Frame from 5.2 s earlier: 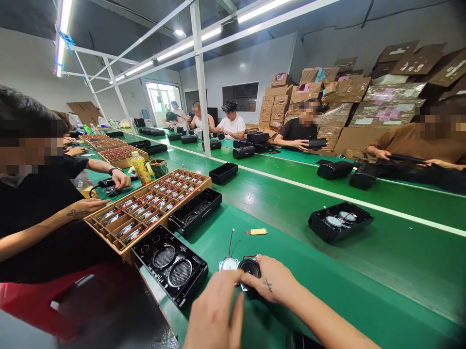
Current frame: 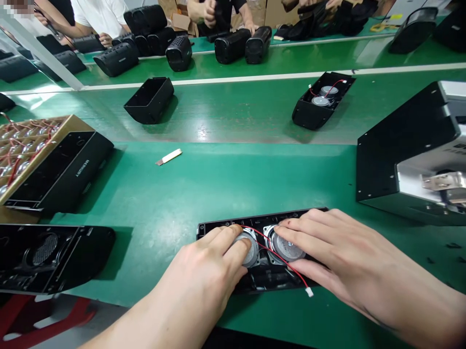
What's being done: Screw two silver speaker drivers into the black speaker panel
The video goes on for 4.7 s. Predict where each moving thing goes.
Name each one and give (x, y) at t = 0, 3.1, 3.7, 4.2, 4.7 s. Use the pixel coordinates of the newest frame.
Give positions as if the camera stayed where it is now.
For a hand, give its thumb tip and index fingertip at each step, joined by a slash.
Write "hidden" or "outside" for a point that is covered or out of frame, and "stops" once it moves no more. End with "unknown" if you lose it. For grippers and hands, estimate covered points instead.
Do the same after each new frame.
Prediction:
black speaker panel: (264, 252) (293, 236) (299, 244) (306, 246) (304, 244)
silver speaker driver: (285, 244) (327, 244) stops
left hand: (237, 260)/(252, 252) (310, 266)/(317, 234) (288, 263)/(332, 243) (309, 275)/(337, 246) (299, 263)/(334, 243)

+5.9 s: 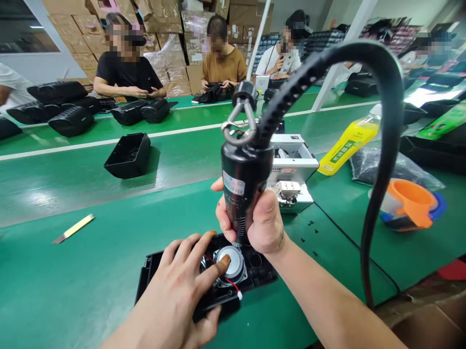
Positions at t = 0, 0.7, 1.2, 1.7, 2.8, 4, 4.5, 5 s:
black electric screwdriver: (242, 189) (389, 113) (293, 158) (198, 203) (176, 205) hidden (361, 127) (253, 173)
left hand: (215, 298)/(230, 261) (187, 305)/(221, 268) (195, 307)/(222, 270) (199, 325)/(222, 271) (198, 323)/(220, 268) (177, 310)/(190, 277) (176, 305)/(191, 275) (174, 317)/(189, 283)

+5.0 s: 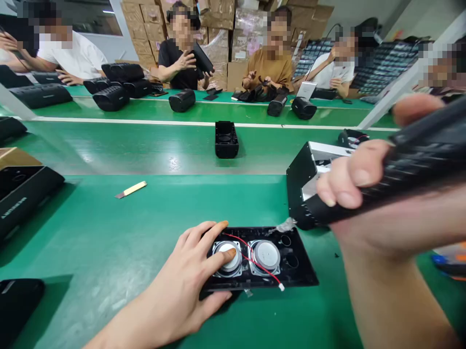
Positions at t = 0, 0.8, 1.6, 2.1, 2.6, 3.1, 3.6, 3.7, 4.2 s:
black electric screwdriver: (400, 170) (288, 166) (283, 170) (280, 176) (286, 176) (285, 183) (286, 183) (285, 184) (280, 184)
left hand: (217, 283)/(233, 258) (224, 282)/(232, 257) (226, 282)/(234, 257) stops

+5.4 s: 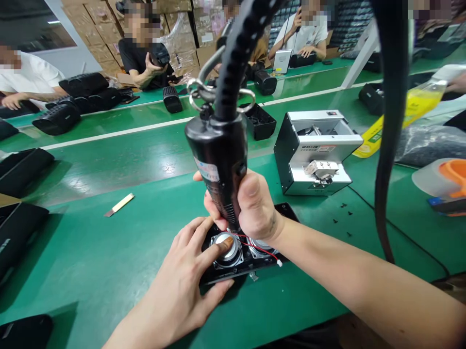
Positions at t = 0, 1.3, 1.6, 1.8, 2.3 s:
black speaker panel: (244, 247) (253, 240) (253, 242) (247, 243) (245, 242)
black electric screwdriver: (221, 174) hidden hidden (198, 126) (189, 162)
left hand: (223, 271)/(232, 245) (217, 269)/(226, 247) (219, 280)/(229, 249) (222, 283)/(230, 248) (225, 283)/(230, 249)

